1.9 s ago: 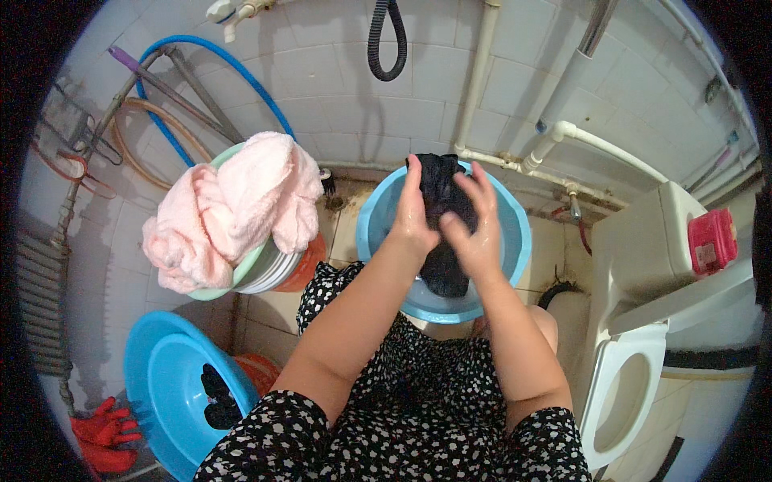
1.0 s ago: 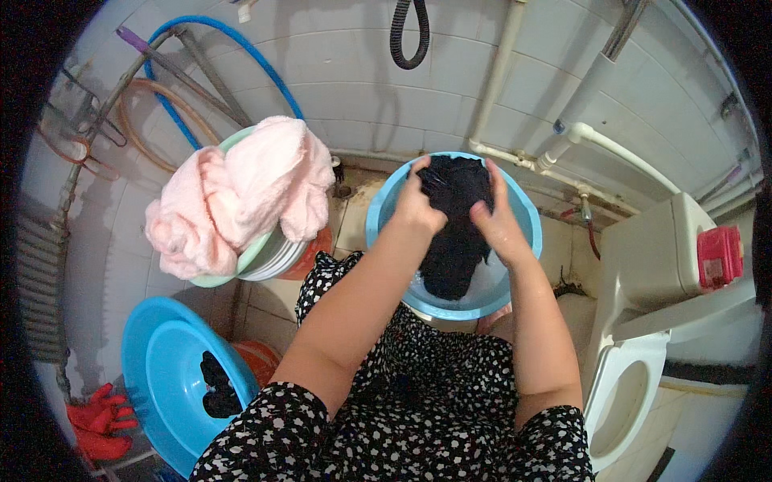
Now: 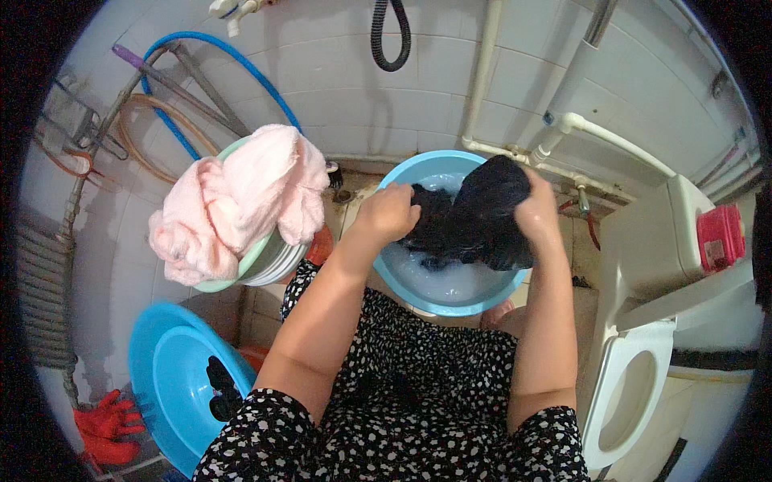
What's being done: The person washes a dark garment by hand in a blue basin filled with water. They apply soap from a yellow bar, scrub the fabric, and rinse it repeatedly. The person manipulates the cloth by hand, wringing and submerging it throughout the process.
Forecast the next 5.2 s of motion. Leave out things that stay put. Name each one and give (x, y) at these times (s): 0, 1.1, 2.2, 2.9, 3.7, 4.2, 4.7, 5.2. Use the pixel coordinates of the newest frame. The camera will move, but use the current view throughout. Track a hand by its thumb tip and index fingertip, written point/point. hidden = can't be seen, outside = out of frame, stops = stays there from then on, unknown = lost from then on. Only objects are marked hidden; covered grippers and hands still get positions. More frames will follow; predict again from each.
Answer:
black garment: (470, 223) (430, 193) (441, 224) (460, 208) (451, 228) (453, 217) (462, 231) (453, 221)
left hand: (411, 212)/(409, 188) (378, 157)/(407, 143) (440, 186)/(456, 181) (440, 147)/(464, 162) (445, 176)/(449, 172) (433, 158)/(448, 167) (459, 185)/(462, 183) (433, 160)/(447, 166)
right hand: (513, 194)/(510, 167) (482, 197)/(482, 183) (452, 207)/(442, 199) (511, 164)/(499, 161) (466, 180)/(467, 185) (483, 182)/(483, 163) (476, 176)/(484, 186) (481, 175)/(459, 183)

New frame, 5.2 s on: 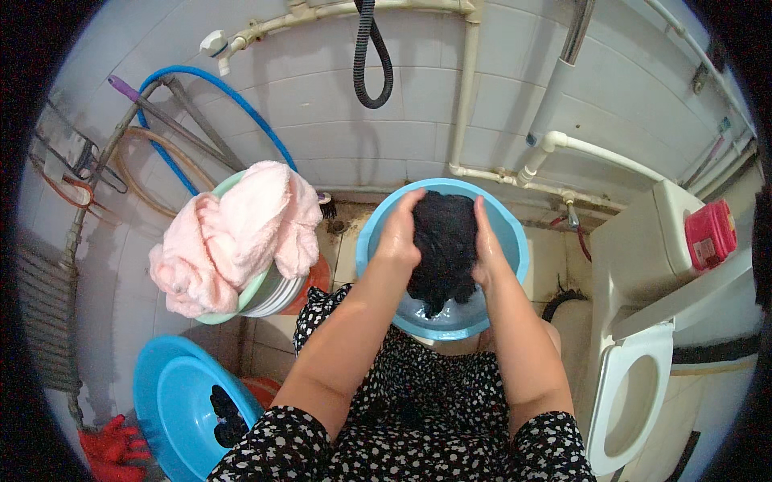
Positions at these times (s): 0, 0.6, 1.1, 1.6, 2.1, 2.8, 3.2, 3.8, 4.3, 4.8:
black garment: (444, 248) (424, 242) (448, 260) (478, 237) (433, 260) (442, 267) (447, 248) (436, 220) (430, 239) (449, 255)
left hand: (421, 190)/(435, 196) (430, 196)/(442, 197) (447, 208)/(453, 216) (483, 245)/(478, 216) (432, 194)/(455, 198) (440, 216)/(447, 215) (417, 198)/(434, 200) (360, 175)/(374, 171) (417, 197)/(434, 201) (429, 205)/(446, 202)
right hand: (469, 202)/(449, 210) (401, 268)/(412, 255) (456, 208)/(459, 216) (529, 182)/(519, 181) (437, 258)/(438, 247) (441, 214)/(454, 223) (463, 212)/(459, 213) (496, 229)/(491, 199) (411, 255)/(429, 231) (463, 217)/(453, 192)

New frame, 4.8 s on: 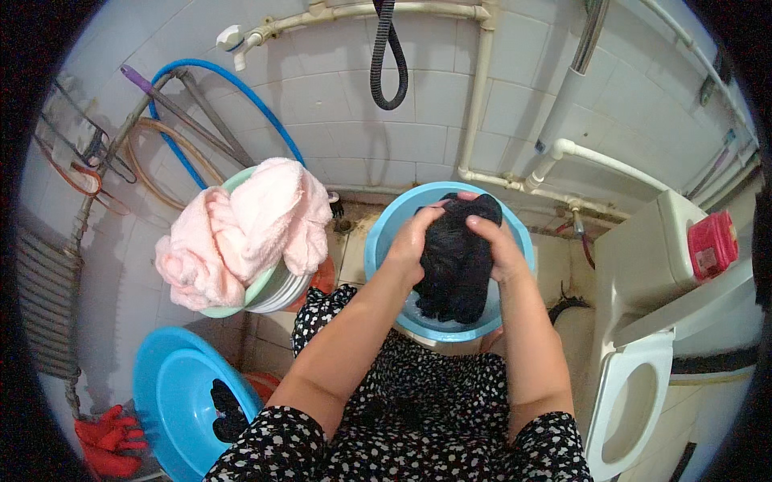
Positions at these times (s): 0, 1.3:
black garment: (456, 257) (439, 254)
right hand: (471, 219)/(462, 195) (431, 266)/(460, 192)

